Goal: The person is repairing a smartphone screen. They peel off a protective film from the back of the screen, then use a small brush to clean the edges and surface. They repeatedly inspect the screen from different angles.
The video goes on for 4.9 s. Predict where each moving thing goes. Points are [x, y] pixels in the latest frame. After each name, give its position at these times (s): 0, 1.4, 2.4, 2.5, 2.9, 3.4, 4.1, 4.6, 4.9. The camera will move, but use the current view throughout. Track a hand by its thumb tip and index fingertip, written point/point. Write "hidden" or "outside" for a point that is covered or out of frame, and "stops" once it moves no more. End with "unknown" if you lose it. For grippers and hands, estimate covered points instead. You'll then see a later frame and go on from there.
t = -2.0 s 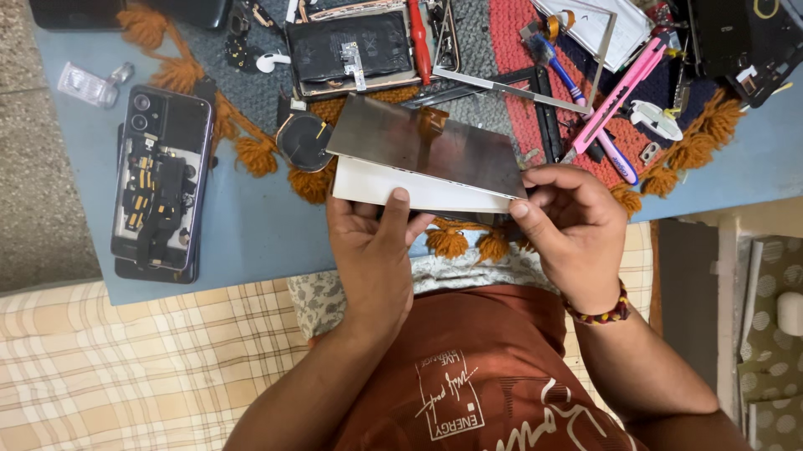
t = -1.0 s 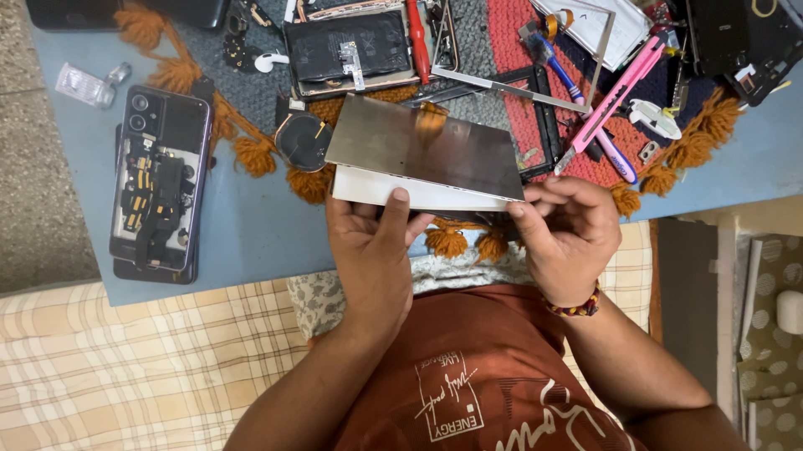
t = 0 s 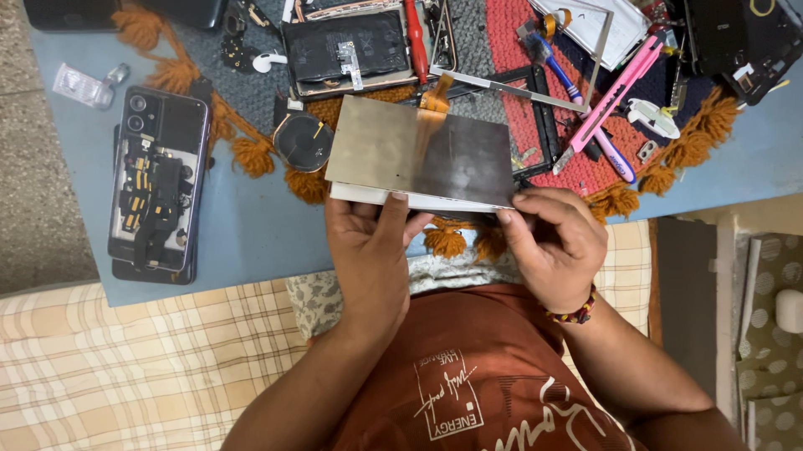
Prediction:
left hand: [396, 189]/[378, 168] [458, 224]/[463, 194] [451, 218]/[468, 189] [451, 218]/[468, 189] [455, 216]/[471, 186] [455, 209]/[469, 182] [453, 206]/[472, 180] [454, 205]/[470, 178] [453, 212]/[470, 182]
right hand: [500, 203]/[517, 193] [496, 202]/[513, 194] [507, 194]/[526, 171] [507, 192]/[526, 163] [498, 183]/[521, 137] [497, 183]/[522, 141] [495, 179]/[521, 136] [496, 180]/[522, 143] [502, 174]/[522, 134]

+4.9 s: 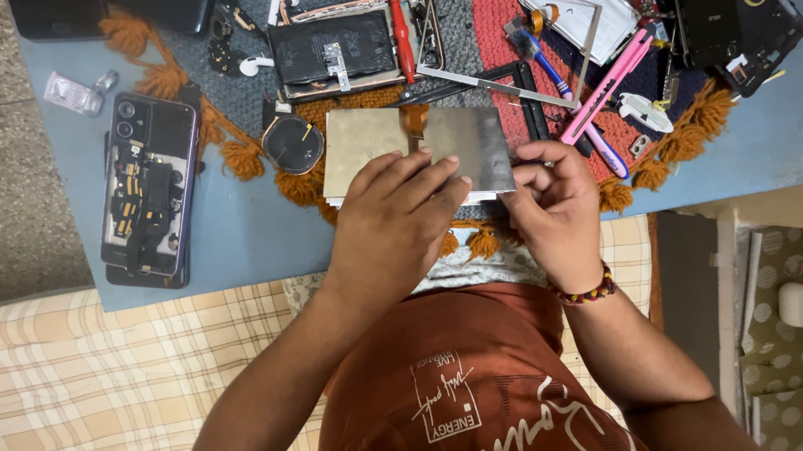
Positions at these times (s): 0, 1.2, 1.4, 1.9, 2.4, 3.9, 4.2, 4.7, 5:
left hand: [444, 211]/[460, 180] [449, 194]/[464, 166] [449, 193]/[466, 162] [452, 188]/[466, 149] [454, 188]/[467, 151] [397, 88]/[405, 58] [394, 95]/[399, 65] [393, 131]/[401, 106] [394, 159]/[404, 138]
right hand: [493, 171]/[513, 131] [489, 165]/[508, 116] [489, 167]/[508, 118] [488, 163]/[512, 121] [487, 170]/[500, 132] [514, 191]/[501, 171] [510, 185]/[496, 163] [504, 182]/[492, 156] [508, 187]/[499, 158]

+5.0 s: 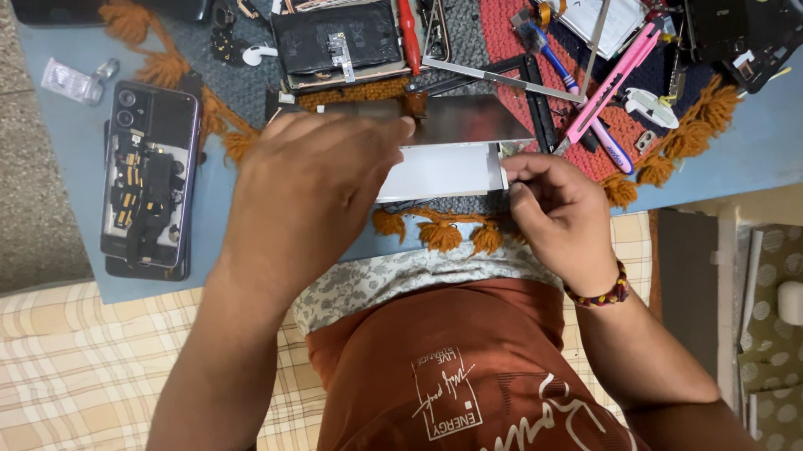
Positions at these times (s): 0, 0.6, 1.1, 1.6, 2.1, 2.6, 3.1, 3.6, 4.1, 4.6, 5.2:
left hand: [395, 151]/[405, 129] [381, 198]/[402, 177] [387, 219]/[396, 202] [358, 193]/[357, 186] [362, 205]/[308, 152] [368, 212]/[318, 154] [375, 212]/[331, 152] [377, 219]/[342, 165] [371, 215]/[343, 166] [371, 216]/[338, 162] [369, 214]/[334, 160]
right hand: [509, 181]/[500, 152] [509, 189]/[516, 169] [509, 192]/[509, 182] [513, 194]/[510, 183] [513, 175]/[516, 158] [499, 181]/[498, 148] [495, 186]/[493, 156] [499, 193]/[497, 163] [483, 216]/[491, 170] [491, 201]/[501, 166] [500, 192]/[508, 171]

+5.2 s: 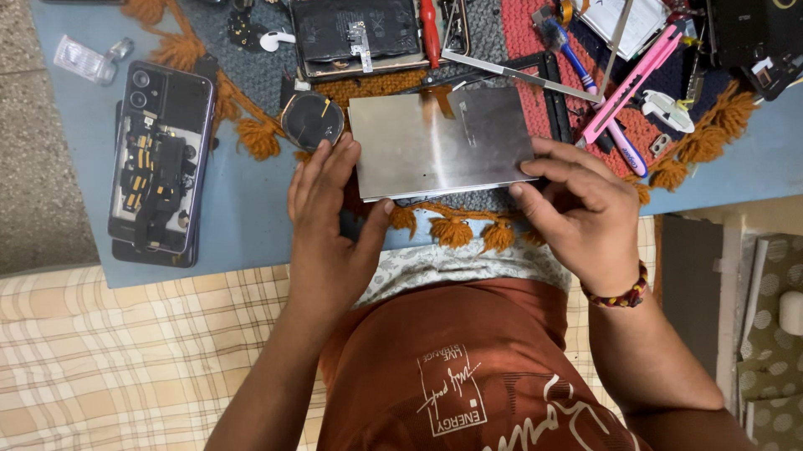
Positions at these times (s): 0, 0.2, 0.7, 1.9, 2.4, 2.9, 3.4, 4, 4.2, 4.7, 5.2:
LCD screen panel with metal backing and orange ribbon cable: [439, 143] [442, 141] [444, 139] [451, 135] [444, 139] [440, 137] [454, 149] [458, 164] [458, 203] [464, 192] [471, 200]
left hand: [386, 204]/[355, 148] [386, 205]/[353, 146] [389, 203]/[344, 139] [400, 200]/[347, 131] [400, 206]/[353, 136] [392, 201]/[351, 133] [382, 208]/[350, 143] [363, 202]/[342, 151] [348, 207]/[366, 210] [341, 201]/[346, 166] [376, 212]/[371, 166]
right hand: [519, 188]/[528, 167] [523, 182]/[534, 164] [535, 168]/[547, 151] [547, 154]/[567, 132] [542, 173]/[548, 161] [532, 152]/[535, 120] [544, 161]/[538, 134] [542, 175]/[537, 165] [541, 201]/[544, 189] [547, 210]/[557, 209] [592, 183]/[598, 147]

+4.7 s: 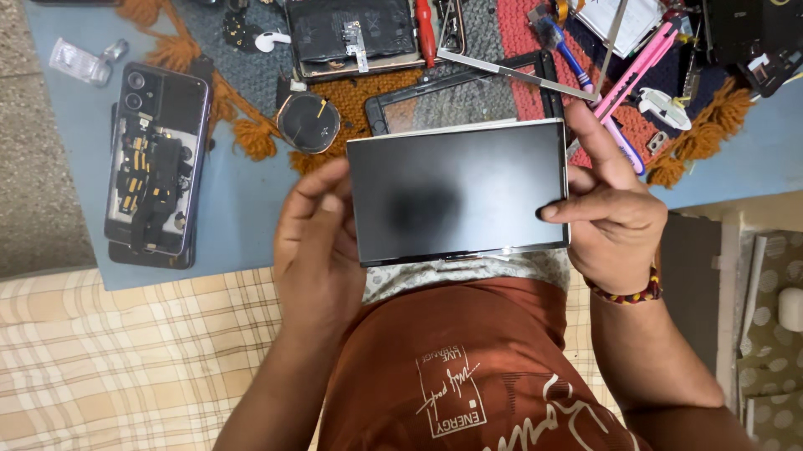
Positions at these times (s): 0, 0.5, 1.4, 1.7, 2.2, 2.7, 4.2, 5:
LCD screen panel with metal backing and orange ribbon cable: [458, 192] [465, 199] [454, 190] [437, 183] [430, 209] [432, 244] [430, 216] [429, 217]
left hand: [335, 202]/[340, 167] [370, 212]/[365, 167] [353, 197]/[358, 154] [362, 216]/[376, 192] [380, 239]/[387, 223] [383, 252]/[404, 233] [407, 220]/[407, 218] [408, 227]/[406, 219]
right hand: [541, 208]/[550, 207] [586, 181]/[591, 146] [557, 186]/[554, 127] [532, 218]/[521, 153] [529, 259]/[516, 196] [528, 204]/[505, 198] [445, 341]/[483, 190] [447, 340]/[482, 193]

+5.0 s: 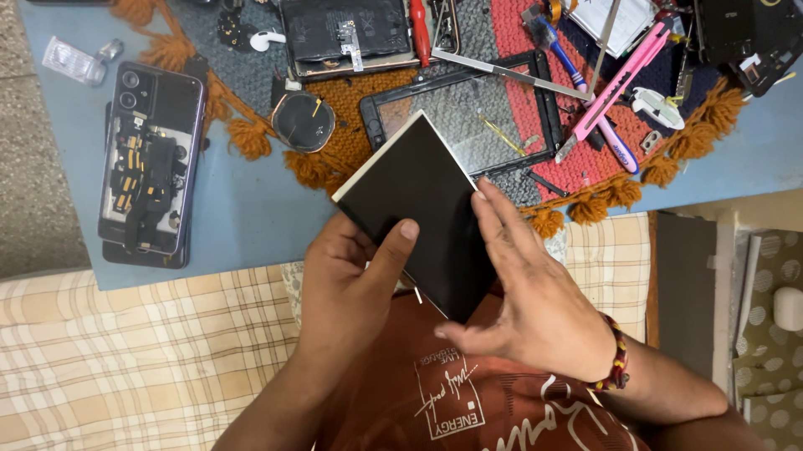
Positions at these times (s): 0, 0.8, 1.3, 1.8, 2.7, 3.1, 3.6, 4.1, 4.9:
LCD screen panel with metal backing and orange ribbon cable: [427, 215] [443, 206] [448, 191] [455, 182] [443, 167] [437, 166] [436, 164] [430, 169] [428, 162]
left hand: [406, 226]/[403, 218] [415, 244]/[415, 216] [346, 180]/[372, 147] [362, 210]/[404, 186] [384, 186]/[400, 164] [381, 187]/[385, 160] [386, 185]/[387, 162] [372, 184]/[343, 137] [370, 184]/[346, 140]
right hand: [445, 340]/[481, 191] [478, 327]/[500, 183] [488, 299]/[499, 163] [504, 291]/[505, 155] [470, 270]/[495, 152] [461, 265]/[483, 158] [468, 262]/[501, 150] [467, 272]/[502, 156] [463, 265]/[490, 160]

